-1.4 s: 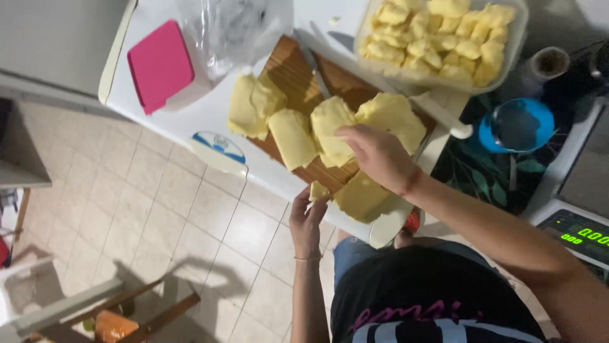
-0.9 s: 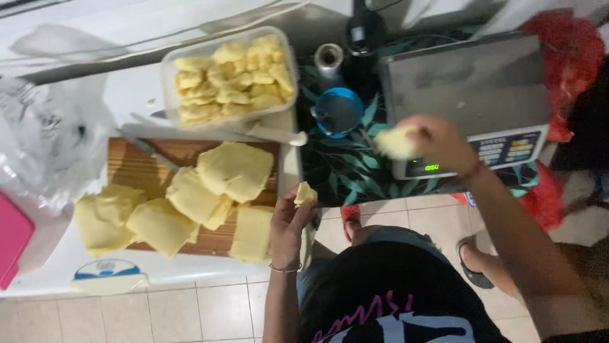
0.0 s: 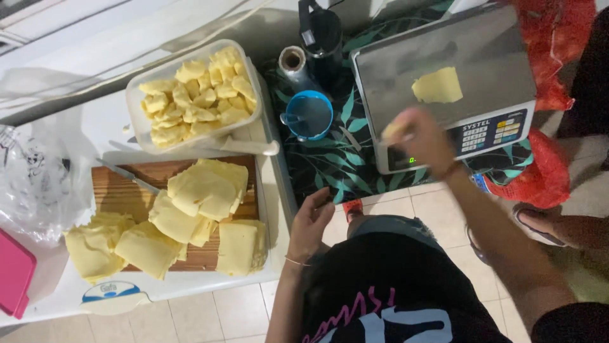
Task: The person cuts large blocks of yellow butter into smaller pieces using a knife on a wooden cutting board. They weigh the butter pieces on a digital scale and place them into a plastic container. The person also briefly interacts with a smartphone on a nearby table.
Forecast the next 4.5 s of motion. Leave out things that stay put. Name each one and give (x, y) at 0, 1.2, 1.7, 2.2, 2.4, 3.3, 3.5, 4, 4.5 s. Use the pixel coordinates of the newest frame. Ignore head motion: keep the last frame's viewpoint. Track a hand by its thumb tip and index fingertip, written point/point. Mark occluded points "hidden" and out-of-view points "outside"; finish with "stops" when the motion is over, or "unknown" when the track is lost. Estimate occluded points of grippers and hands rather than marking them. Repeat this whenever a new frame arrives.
yellow butter slice: (438, 86) (433, 86) (412, 99) (328, 171) (280, 205) outside outside outside outside
left hand: (331, 207)/(328, 191) (317, 216)/(317, 204) (320, 214)/(318, 201) (312, 179)/(320, 154) (269, 185)/(304, 158) outside outside outside outside
right hand: (384, 141)/(391, 127) (449, 80)/(456, 82) (411, 101)/(429, 91) (343, 170)/(350, 146) (288, 207)/(298, 191) (216, 329)/(203, 310) outside outside outside

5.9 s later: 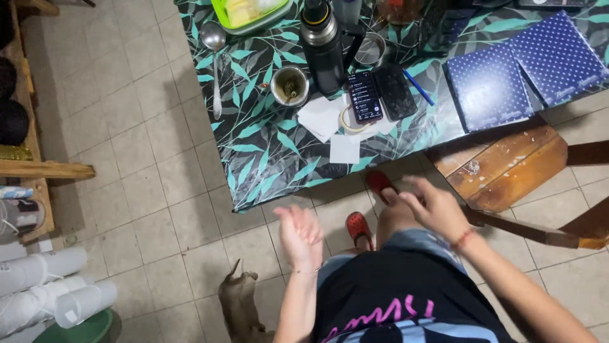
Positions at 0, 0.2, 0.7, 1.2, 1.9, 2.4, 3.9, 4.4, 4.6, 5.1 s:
yellow butter slice: hidden (290, 210) (319, 172) (325, 167) (327, 167) (327, 165) (324, 167) (330, 158) (321, 153) (306, 160)
left hand: (271, 207)/(300, 223) (265, 199)/(294, 210) (302, 156)/(318, 167) (308, 150)/(323, 159) (310, 151)/(326, 158) (312, 149)/(326, 158) (309, 150)/(323, 158) (321, 141)/(328, 147) (336, 141)/(324, 137) (307, 149)/(316, 150)
right hand: (399, 196)/(402, 175) (401, 144)/(404, 120) (400, 123)/(397, 103) (401, 125)/(396, 101) (402, 123)/(396, 105) (407, 111)/(406, 99) (399, 106)/(404, 88) (393, 115)/(395, 104) (398, 116)/(402, 103) (403, 103)/(407, 84)

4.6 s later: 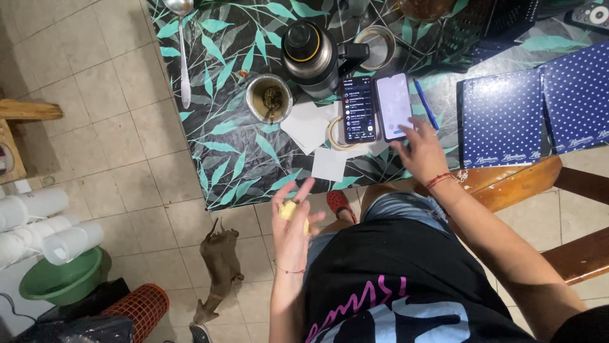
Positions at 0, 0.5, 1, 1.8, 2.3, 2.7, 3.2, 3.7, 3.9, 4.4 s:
yellow butter slice: (290, 212) (273, 216) (271, 227) (276, 218) (276, 219) (276, 221) stops
left hand: (308, 203)/(297, 187) (275, 204)/(286, 202) (257, 209)/(276, 232) (289, 206)/(277, 190) (283, 205)/(280, 202) (284, 206)/(281, 204) (284, 207)/(283, 205) stops
right hand: (390, 144)/(397, 129) (399, 124)/(408, 103) (395, 118)/(403, 97) (397, 146)/(398, 132) (403, 138)/(406, 127) (394, 136)/(401, 118) (391, 141)/(398, 126) (391, 147)/(395, 128) (394, 140)/(402, 121) (393, 133)/(400, 113)

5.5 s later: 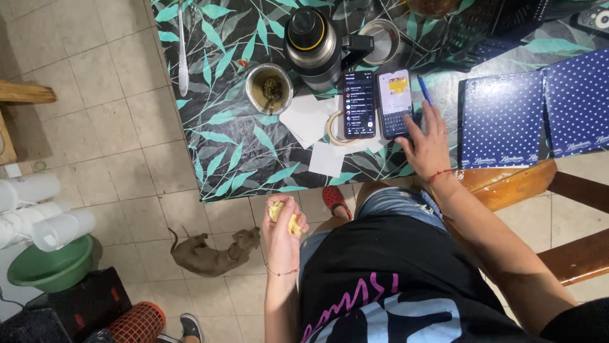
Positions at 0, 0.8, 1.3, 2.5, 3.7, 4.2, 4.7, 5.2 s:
yellow butter slice: (282, 215) (283, 216) (287, 227) (288, 233) outside outside outside outside
left hand: (291, 201)/(290, 199) (290, 199)/(293, 198) (261, 205)/(287, 216) (266, 286)/(267, 268) outside outside outside outside
right hand: (395, 138)/(403, 119) (400, 125)/(411, 106) (373, 164)/(377, 160) (271, 246)/(297, 240) outside outside outside outside

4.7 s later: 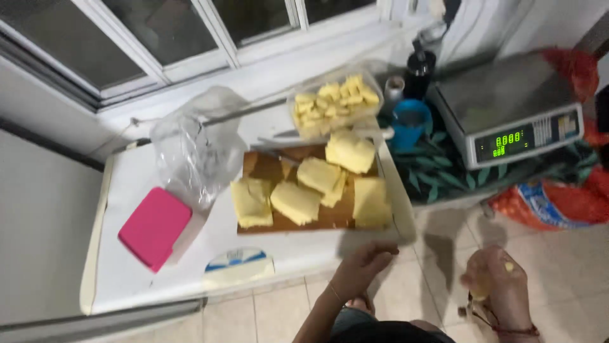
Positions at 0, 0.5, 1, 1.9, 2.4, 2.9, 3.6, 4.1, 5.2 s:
yellow butter slice: (481, 286) (416, 141) (328, 93) hidden hidden hidden hidden hidden hidden
rectangular yellow butter slice: (371, 201) (371, 201) (371, 201) (371, 201) (370, 197) (374, 195) (490, 107) (487, 107) (479, 116)
left hand: (388, 254)/(394, 248) (331, 198)/(335, 193) (334, 220)/(332, 217) (344, 222)/(337, 216) (368, 209)/(358, 210) (377, 189)/(371, 195) (393, 179)/(391, 177) (394, 171)/(391, 170) (392, 186)/(390, 183)
right hand: (485, 243)/(487, 266) (403, 136)/(403, 150) (339, 98)/(327, 91) (373, 190)/(371, 180) (382, 193)/(378, 175) (386, 212)/(373, 177) (499, 103)/(503, 95) (526, 97)/(524, 96) (481, 118)/(491, 113)

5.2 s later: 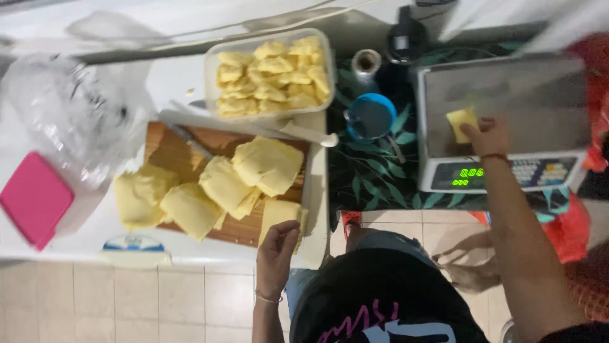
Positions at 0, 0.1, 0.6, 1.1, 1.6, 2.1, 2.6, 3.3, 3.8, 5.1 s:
rectangular yellow butter slice: (462, 124) (462, 126) (245, 288) outside outside outside outside outside outside outside
left hand: (294, 235)/(296, 227) (297, 239)/(298, 231) (235, 320)/(239, 275) outside outside outside outside outside outside outside
right hand: (463, 128)/(479, 123) (463, 128)/(467, 126) (274, 279)/(271, 267) outside outside outside outside outside outside outside

